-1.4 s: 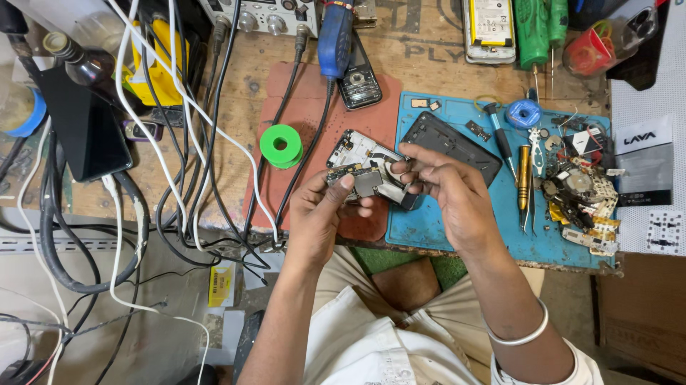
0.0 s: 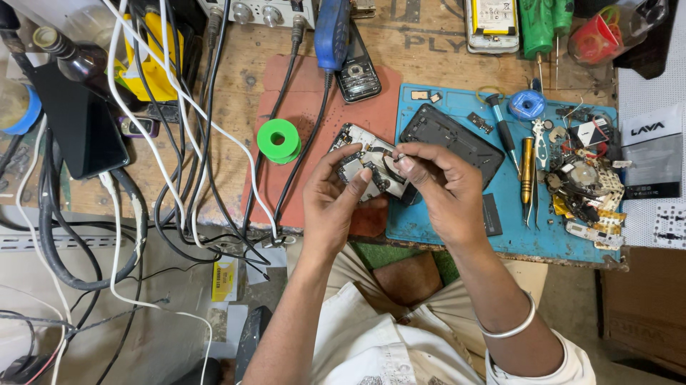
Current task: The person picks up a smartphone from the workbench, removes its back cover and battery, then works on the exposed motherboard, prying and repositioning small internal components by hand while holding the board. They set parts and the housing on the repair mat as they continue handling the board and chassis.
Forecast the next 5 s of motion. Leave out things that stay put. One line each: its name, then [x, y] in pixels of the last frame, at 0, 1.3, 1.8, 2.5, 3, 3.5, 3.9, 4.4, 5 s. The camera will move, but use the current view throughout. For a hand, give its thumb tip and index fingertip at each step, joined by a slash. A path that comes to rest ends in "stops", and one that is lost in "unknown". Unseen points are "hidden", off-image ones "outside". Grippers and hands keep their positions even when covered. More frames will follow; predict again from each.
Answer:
phone motherboard: [359, 174] [370, 173] [372, 175] [373, 174] [372, 174] [374, 176] [353, 166] [320, 154] [325, 156]
left hand: [366, 175]/[358, 151] [383, 179]/[373, 145] [383, 183]/[372, 150] [380, 185]/[373, 153] [378, 188]/[372, 153] [379, 190]/[373, 158] [341, 171]/[322, 165] [310, 168]/[292, 162] [314, 166]/[295, 157]
right hand: [404, 162]/[399, 149] [396, 170]/[401, 158] [398, 171]/[399, 160] [397, 174]/[405, 143] [393, 172]/[414, 135] [394, 174]/[413, 138] [441, 158]/[447, 141] [468, 153]/[473, 142] [494, 140]/[502, 127]

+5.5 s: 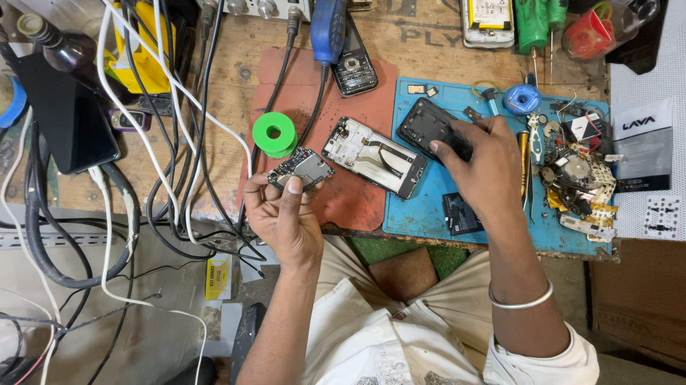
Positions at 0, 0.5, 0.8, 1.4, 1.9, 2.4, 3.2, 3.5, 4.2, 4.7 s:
phone motherboard: [300, 170] [302, 170] [303, 169] [303, 168] [293, 163] [248, 180] [304, 183] [311, 180] [309, 180] [298, 182]
open phone chassis with white interior: [375, 157] [375, 157] [375, 157] [375, 157] [375, 157] [375, 157] [374, 156] [375, 156] [418, 120] [359, 159]
small black plastic motherboard cover: [429, 125] [429, 126] [445, 117] [498, 97] [493, 105] [449, 139] stops
left hand: [291, 184]/[268, 179] [294, 184]/[270, 178] [296, 184]/[271, 176] [295, 184]/[271, 177] [279, 178]/[260, 165] [238, 197]/[216, 187] [290, 195]/[272, 183] [298, 192]/[280, 178] [295, 192]/[278, 179] [284, 193]/[269, 182]
right hand: [435, 146]/[456, 123] [429, 147]/[453, 121] [454, 120]/[470, 108] [513, 108]/[532, 98] [513, 113]/[525, 106] [466, 145]/[471, 133] [378, 192]/[396, 137] [382, 189]/[399, 130] [438, 145]/[442, 121] [362, 190]/[389, 154]

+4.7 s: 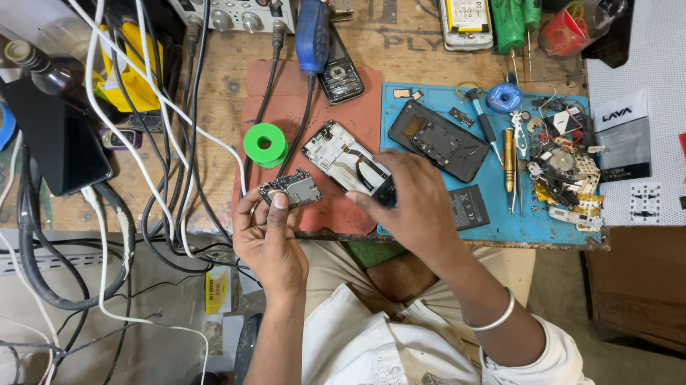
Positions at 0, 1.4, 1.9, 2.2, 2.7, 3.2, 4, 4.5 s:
phone motherboard: [292, 190] [287, 191] [289, 191] [289, 192] [292, 192] [301, 188] [306, 186] [298, 209]
small black plastic motherboard cover: [441, 140] [441, 140] [437, 142] [439, 136] [456, 140] hidden hidden [452, 144]
flat black phone battery: [466, 209] [454, 210] stops
left hand: [278, 202]/[263, 192] [274, 203]/[258, 192] [277, 203]/[260, 191] [277, 203]/[260, 192] [280, 203]/[263, 192] [288, 200]/[273, 189] [294, 196]/[277, 182] [292, 212]/[286, 164]
right hand: [356, 194]/[380, 158] [440, 215]/[458, 184] [432, 163]/[457, 139] [441, 145]/[459, 133] [458, 149]/[474, 127] [417, 147]/[420, 135] [432, 142]/[434, 126] [416, 164]/[418, 148]

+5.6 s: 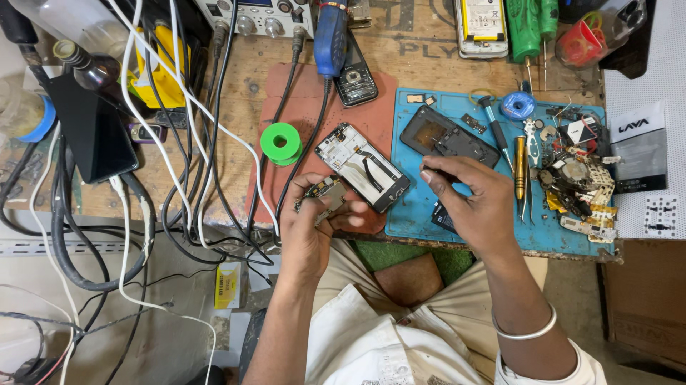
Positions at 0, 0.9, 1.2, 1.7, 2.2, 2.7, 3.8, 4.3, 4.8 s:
phone motherboard: [324, 199] [352, 195] [355, 195] [354, 197] [353, 198] [354, 198] [367, 202] [360, 203] [355, 209]
left hand: [323, 200]/[323, 179] [367, 203]/[355, 167] [368, 204]/[354, 165] [367, 205]/[355, 167] [363, 209]/[354, 171] [366, 208]/[355, 172] [361, 217]/[360, 190] [361, 215]/[356, 193] [358, 216]/[358, 202]
right hand: [425, 177]/[427, 161] [372, 192]/[370, 178] [378, 188]/[373, 177] [374, 189]/[374, 160] [369, 190]/[381, 155] [372, 194]/[369, 175] [373, 204]/[369, 196] [377, 207]/[368, 190] [370, 219]/[365, 194]

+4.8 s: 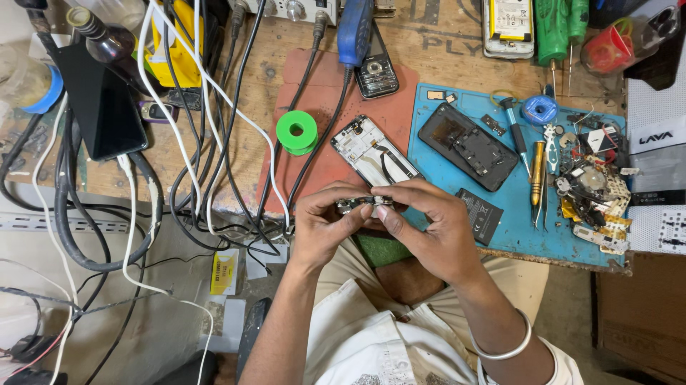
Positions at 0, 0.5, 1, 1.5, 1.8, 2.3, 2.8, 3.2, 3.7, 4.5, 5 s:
phone motherboard: [364, 203] [363, 206] [363, 204] [363, 198] [379, 179] [389, 194] [388, 196] [404, 230] [413, 184] [402, 138] [419, 142]
open phone chassis with white interior: [375, 160] [375, 160] [375, 160] [375, 160] [375, 160] [375, 160] [375, 160] [375, 160] [375, 160] [375, 182] [378, 194]
left hand: [366, 211]/[367, 196] [367, 214]/[368, 201] [367, 212]/[369, 199] [367, 211]/[361, 182] [379, 216]/[373, 188] [377, 209]/[384, 209] [371, 208]/[371, 203] [386, 229]/[390, 208] [364, 177]/[338, 170] [352, 168]/[342, 171] [367, 165]/[381, 163]
right hand: [380, 215]/[377, 190] [386, 206]/[381, 191] [385, 216]/[385, 205] [383, 215]/[385, 200] [384, 213]/[384, 195] [406, 199]/[407, 179] [407, 207]/[404, 187] [422, 229]/[392, 214] [446, 196]/[439, 183] [417, 164]/[416, 158] [432, 170]/[435, 157]

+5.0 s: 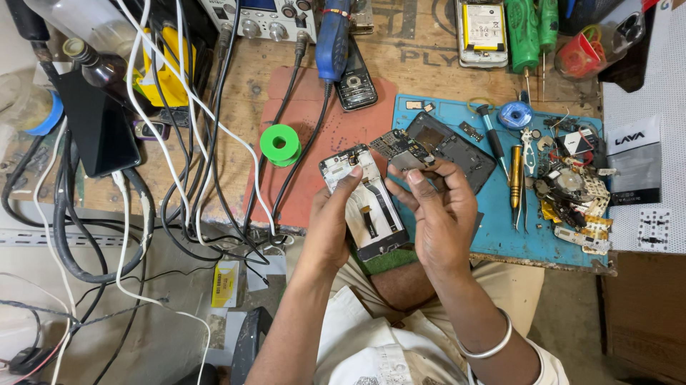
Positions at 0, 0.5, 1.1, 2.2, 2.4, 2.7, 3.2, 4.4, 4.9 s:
phone motherboard: [403, 151] [380, 163] [402, 157] [366, 186] [367, 186] [369, 186] [372, 186] [411, 180] [429, 163]
open phone chassis with white interior: [363, 202] [371, 208] [370, 208] [373, 207] [374, 207] [376, 206] [380, 205] [378, 205] [371, 214]
left hand: [354, 174]/[370, 172] [375, 193]/[379, 183] [377, 194]/[376, 178] [378, 202]/[373, 181] [379, 204]/[375, 182] [377, 205]/[377, 181] [370, 200]/[376, 178] [385, 197]/[380, 180] [375, 205]/[378, 182]
right hand: [416, 177]/[419, 164] [398, 174]/[402, 160] [432, 168]/[431, 138] [379, 202]/[388, 179] [364, 212]/[385, 177] [361, 213]/[387, 175] [366, 214]/[387, 175] [431, 183]/[415, 171] [457, 162]/[454, 148]

